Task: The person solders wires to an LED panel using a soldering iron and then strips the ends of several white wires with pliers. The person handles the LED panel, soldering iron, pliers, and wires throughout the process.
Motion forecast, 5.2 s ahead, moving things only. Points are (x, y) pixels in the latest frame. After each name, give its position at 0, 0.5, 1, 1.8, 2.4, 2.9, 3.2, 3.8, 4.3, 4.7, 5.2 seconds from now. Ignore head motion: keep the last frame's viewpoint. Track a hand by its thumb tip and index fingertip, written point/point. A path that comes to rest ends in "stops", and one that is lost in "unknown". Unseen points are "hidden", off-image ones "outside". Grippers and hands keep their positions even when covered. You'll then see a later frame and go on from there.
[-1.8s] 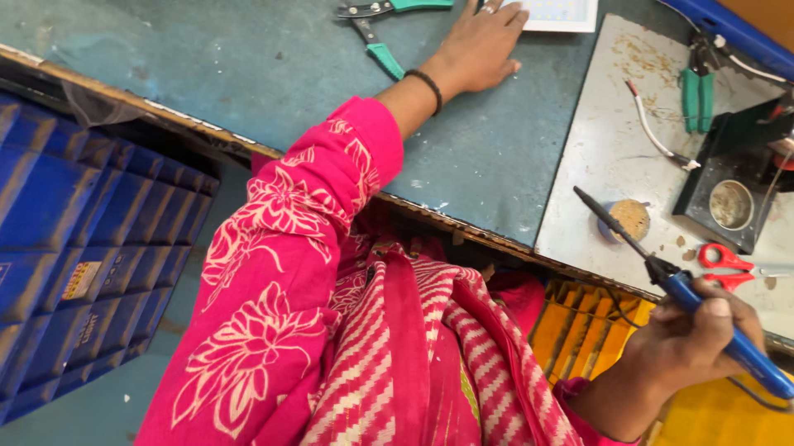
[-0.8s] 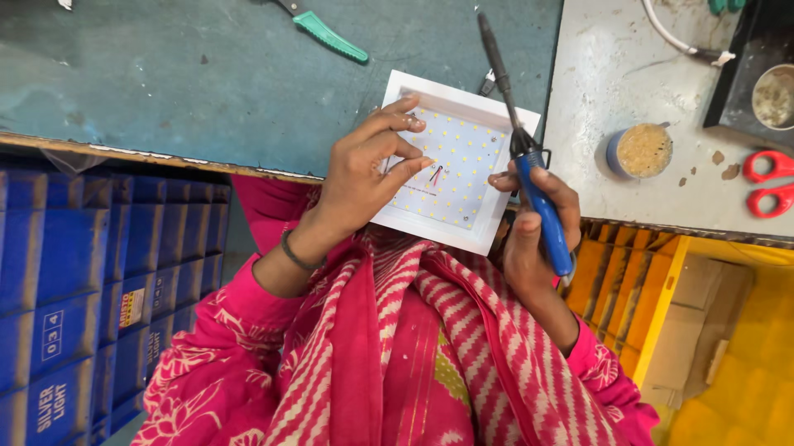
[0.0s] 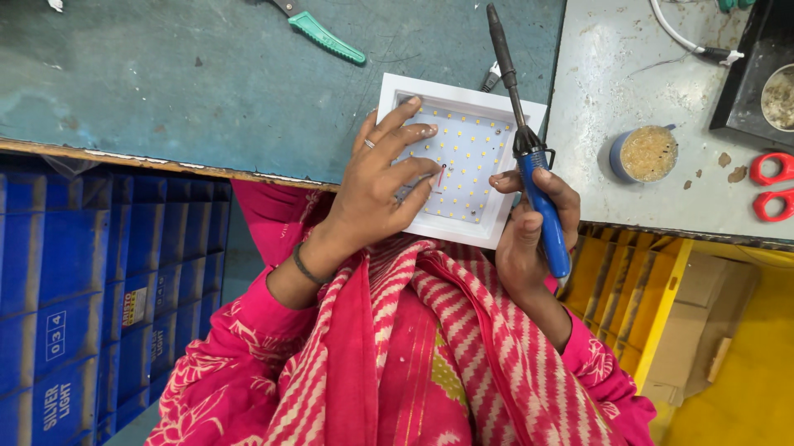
white square LED panel: (454, 162) (454, 163) (450, 163) (451, 160) (440, 169) (452, 162) stops
blue soldering iron: (531, 155) (528, 155) (529, 150) (531, 152) (744, 150) (716, 144) (577, 139) (557, 139) (656, 148) (777, 161) (695, 207)
small round blue flux tin: (645, 154) (645, 154) (645, 154) (645, 154) (645, 154) (591, 182) (488, 185) (476, 186) (544, 175) (646, 163) (642, 163)
left hand: (431, 182)/(432, 174) (433, 177)/(430, 170) (432, 159)/(445, 158) (430, 181)/(437, 174) (439, 171)/(432, 165) (443, 182)/(439, 179) (442, 181)/(436, 175) (444, 179)/(438, 171) (446, 177)/(433, 172) (438, 172)/(428, 170) (439, 173)/(427, 170)
right hand: (533, 226)/(542, 174) (533, 225)/(539, 174) (524, 213)/(537, 167) (527, 215)/(539, 170) (650, 184)/(705, 170) (562, 203)/(672, 180) (487, 212)/(543, 174) (479, 208)/(522, 176) (529, 203)/(623, 183) (621, 186)/(738, 173) (711, 279)/(747, 225)

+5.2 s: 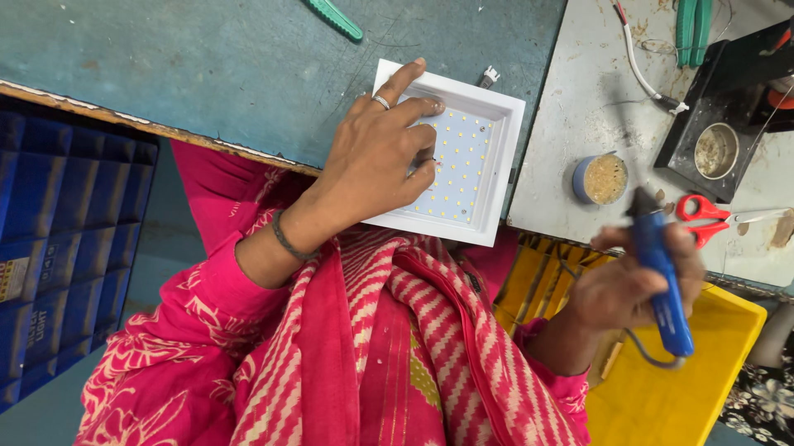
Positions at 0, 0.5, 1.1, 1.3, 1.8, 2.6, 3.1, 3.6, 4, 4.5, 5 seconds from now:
blue soldering iron: (646, 221) (556, 239) (556, 239) (568, 239) (552, 233) (559, 233) (568, 244) (577, 243) (561, 242) (551, 250) (565, 249)
right hand: (657, 281)/(682, 239) (591, 254)/(582, 239) (597, 253)/(593, 241) (609, 254)/(607, 244) (589, 246)/(577, 233) (599, 245)/(594, 237) (610, 258)/(612, 247) (620, 258)/(614, 250) (598, 256)/(594, 246) (586, 263)/(587, 253) (605, 269)/(601, 258)

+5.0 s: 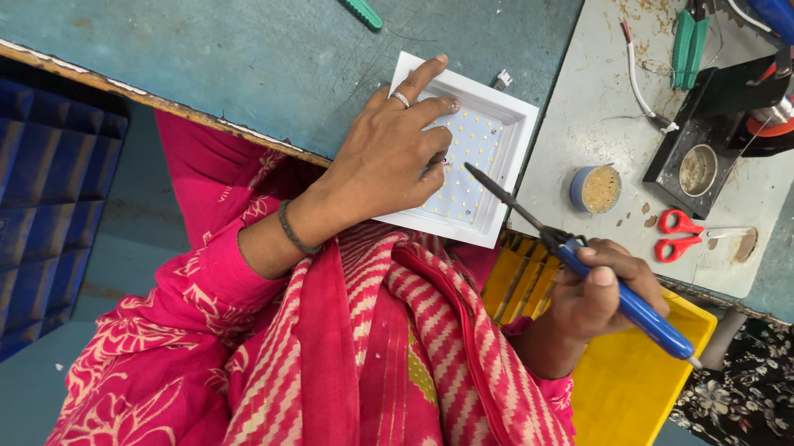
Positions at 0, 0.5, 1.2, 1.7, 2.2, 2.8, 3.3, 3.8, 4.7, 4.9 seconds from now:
white square LED panel: (448, 150) (459, 163) (475, 144) (415, 93) (468, 149) (463, 160) (453, 151) (472, 156) (465, 148) (466, 148)
blue soldering iron: (571, 253) outside outside outside stops
green-handled wire stripper pliers: (360, 11) (360, 11) (360, 11) (360, 11) (360, 11) (360, 11) (360, 11) (427, 84) (536, 201) (533, 198)
left hand: (437, 164)/(433, 150) (460, 168)/(452, 160) (411, 179)/(403, 122) (440, 30)/(454, 20) (483, 129)/(514, 107) (457, 159)/(462, 151) (458, 174)/(450, 164) (472, 169)/(466, 149) (453, 148)/(458, 147) (455, 148)/(460, 147)
right hand: (608, 274)/(602, 263) outside outside (627, 184)/(612, 189) (463, 247)/(480, 214) (466, 224)/(481, 222) (517, 46)/(515, 47) unknown

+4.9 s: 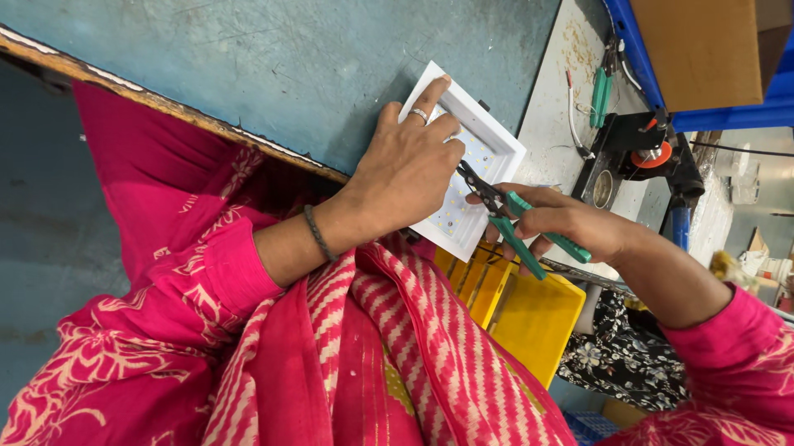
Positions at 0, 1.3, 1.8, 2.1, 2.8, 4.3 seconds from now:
white square LED panel: (448, 161) (450, 156) (450, 162) (444, 168) (450, 170) (463, 171)
green-handled wire stripper pliers: (507, 212) (497, 209) (583, 104) (486, 37) (543, 15) (543, 15)
left hand: (440, 160)/(440, 159) (447, 158)/(443, 156) (444, 167)/(442, 164) (443, 173)/(444, 167) (450, 160)/(462, 158) (461, 183)/(454, 172)
right hand: (521, 228)/(476, 205) (499, 245)/(484, 204) (572, 147)/(564, 90) (467, 65)/(491, 3) (463, 222)/(528, 168) (475, 222)/(505, 170)

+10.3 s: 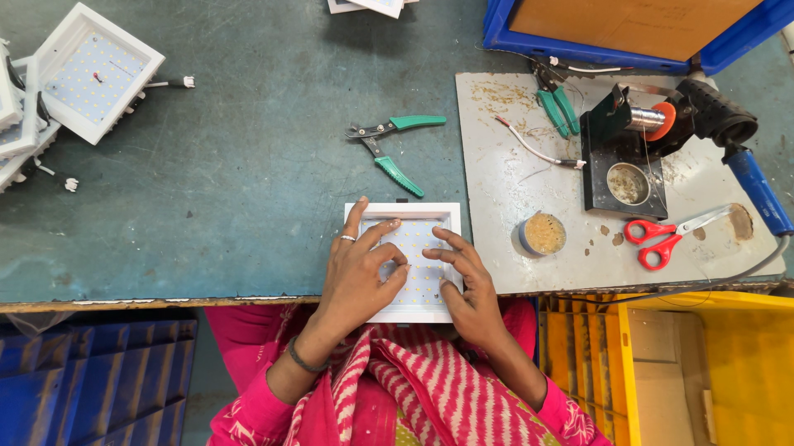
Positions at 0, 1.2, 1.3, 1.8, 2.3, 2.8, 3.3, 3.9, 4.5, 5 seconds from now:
small round blue flux tin: (542, 234) (542, 234) (542, 234) (542, 234) (526, 244) (417, 268) (407, 271) (435, 272) (536, 256) (520, 251)
left hand: (403, 268)/(398, 266) (405, 273)/(397, 272) (405, 275)/(398, 274) (405, 280)/(402, 278) (406, 280)/(401, 277) (403, 283)/(399, 279) (403, 287)/(400, 283) (403, 287)/(397, 285) (398, 285)/(393, 284) (396, 287)/(391, 289)

